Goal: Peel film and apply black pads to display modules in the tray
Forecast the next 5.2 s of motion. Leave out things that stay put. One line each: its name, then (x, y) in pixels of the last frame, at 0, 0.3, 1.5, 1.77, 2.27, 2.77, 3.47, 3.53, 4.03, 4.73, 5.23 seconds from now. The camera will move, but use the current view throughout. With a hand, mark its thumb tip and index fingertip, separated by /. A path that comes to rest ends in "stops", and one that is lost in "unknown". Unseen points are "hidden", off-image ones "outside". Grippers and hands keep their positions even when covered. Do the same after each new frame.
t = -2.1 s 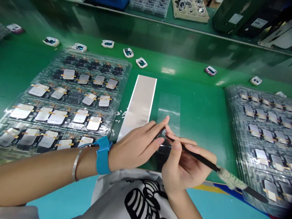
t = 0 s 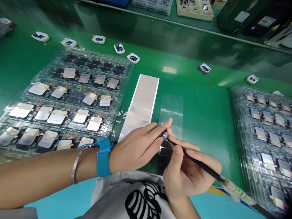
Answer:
black tweezers with taped handle: (219, 178) (218, 177) (215, 176) (214, 176) hidden hidden (239, 175) (239, 175) (250, 179) (214, 150) (215, 150)
silver-backed display module: (163, 134) (163, 133) (161, 135) (161, 135) (68, 78) hidden hidden hidden (75, 95) stops
silver-backed display module: (90, 98) (90, 98) (90, 98) (90, 98) (90, 98) (90, 98) (88, 100) (86, 100) (140, 125) (163, 162) (165, 160)
left hand: (162, 138)/(174, 121) (161, 138)/(174, 119) (160, 136)/(172, 121) (160, 136)/(172, 122) (81, 86)/(83, 88) (89, 98)/(95, 94) (89, 102)/(93, 98) (89, 102)/(90, 97) (140, 128)/(139, 126) (163, 164)/(162, 162) (164, 160)/(167, 158)

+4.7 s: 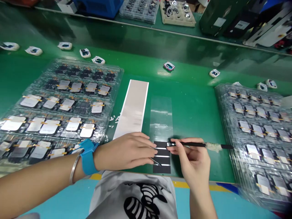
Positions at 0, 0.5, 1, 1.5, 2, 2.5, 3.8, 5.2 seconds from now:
black tweezers with taped handle: (201, 145) (202, 145) (210, 155) (204, 171) (193, 163) (192, 161) (192, 162) (190, 165)
silver-backed display module: (155, 161) (156, 159) (149, 140) (148, 137) (145, 136) stops
left hand: (154, 163)/(154, 162) (155, 159)/(159, 157) (152, 141)/(160, 136) (150, 140)/(162, 125) (148, 140)/(158, 119) stops
right hand: (176, 144)/(181, 142) (178, 143)/(183, 142) (184, 147)/(192, 148) (164, 148)/(179, 152) (157, 145)/(169, 147) (159, 144)/(169, 145) (158, 144)/(168, 146) (156, 145)/(165, 148)

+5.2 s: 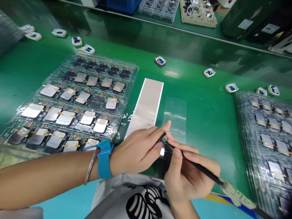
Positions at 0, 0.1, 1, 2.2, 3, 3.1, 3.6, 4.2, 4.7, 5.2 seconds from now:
black tweezers with taped handle: (218, 180) (219, 180) (225, 185) (224, 186) (222, 153) (220, 154) (219, 155) (223, 162) (252, 199) (241, 197)
silver-backed display module: (162, 137) (162, 137) (165, 140) hidden (99, 100) stops
silver-backed display module: (111, 103) (111, 103) (111, 103) (110, 104) (177, 167) (174, 163) (171, 159) (179, 145) (169, 147) (168, 144)
left hand: (163, 142)/(174, 122) (164, 142)/(175, 124) (160, 141)/(163, 138) (112, 105)/(118, 98) (178, 168)/(173, 171) (175, 164)/(173, 166) (173, 159)/(173, 157) (173, 140)/(168, 147) (169, 145)/(170, 145) (168, 146)/(183, 129)
right hand: (173, 151)/(187, 157) (175, 151)/(189, 158) (184, 153)/(201, 161) (177, 156)/(198, 164) (193, 149)/(200, 148) (191, 149)/(197, 148) (190, 151)/(196, 150) (202, 155)/(206, 155) (196, 164)/(217, 172) (187, 158)/(209, 170)

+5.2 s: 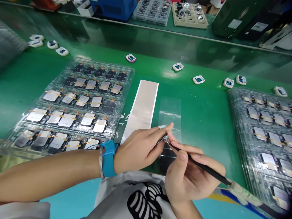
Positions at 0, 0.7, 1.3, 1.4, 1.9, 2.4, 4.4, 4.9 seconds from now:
black tweezers with taped handle: (224, 179) (218, 175) (216, 174) (216, 174) (214, 177) (219, 179) (218, 165) (224, 157)
silver-backed display module: (162, 139) (163, 138) (163, 137) (162, 137) (163, 137) (162, 139) (109, 106) (109, 106)
left hand: (163, 142)/(176, 125) (164, 142)/(176, 121) (164, 142)/(176, 121) (164, 141)/(176, 122) (162, 140)/(175, 122) (165, 141)/(175, 125) (79, 99)/(70, 95) (69, 100)/(74, 95)
right hand: (179, 151)/(196, 159) (176, 149)/(192, 155) (176, 148)/(191, 153) (176, 148)/(191, 154) (174, 149)/(191, 158) (178, 149)/(196, 157) (189, 145)/(209, 151) unknown

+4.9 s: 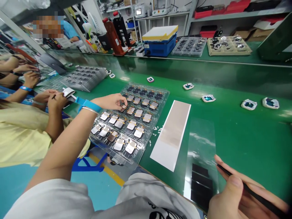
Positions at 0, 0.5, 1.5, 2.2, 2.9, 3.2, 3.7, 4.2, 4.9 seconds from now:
black tweezers with taped handle: (282, 202) (291, 198) (264, 191) (287, 208) outside (277, 216) (273, 213) (266, 211) (273, 216)
silver-backed display module: (122, 108) (138, 123) (198, 181) (205, 165) (197, 158) (196, 156) stops

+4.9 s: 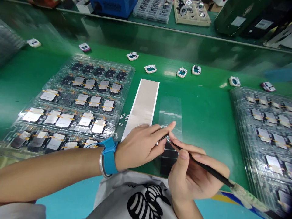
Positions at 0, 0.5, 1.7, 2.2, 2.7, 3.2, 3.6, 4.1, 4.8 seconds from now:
black tweezers with taped handle: (225, 181) (217, 177) (200, 163) (216, 147) (213, 147) (212, 147) (233, 166) (252, 197) (233, 191)
silver-backed display module: (163, 137) (163, 137) (69, 96) stops
silver-backed display module: (49, 95) (49, 95) (28, 86) (159, 154) (170, 161) (170, 161) (169, 148) (163, 143) (165, 140)
left hand: (165, 139)/(176, 124) (165, 139)/(175, 124) (54, 92)/(36, 91) (158, 156)/(158, 156) (163, 158)/(166, 157) (162, 157)/(163, 159) (167, 148)/(165, 150) (168, 144)/(181, 138) (167, 145)/(180, 122)
right hand: (180, 150)/(197, 157) (176, 149)/(191, 154) (178, 149)/(184, 148) (186, 144)/(194, 142) (186, 145)/(192, 143) (186, 145)/(192, 143) (199, 154)/(207, 156) (192, 160)/(212, 168) (180, 152)/(199, 162)

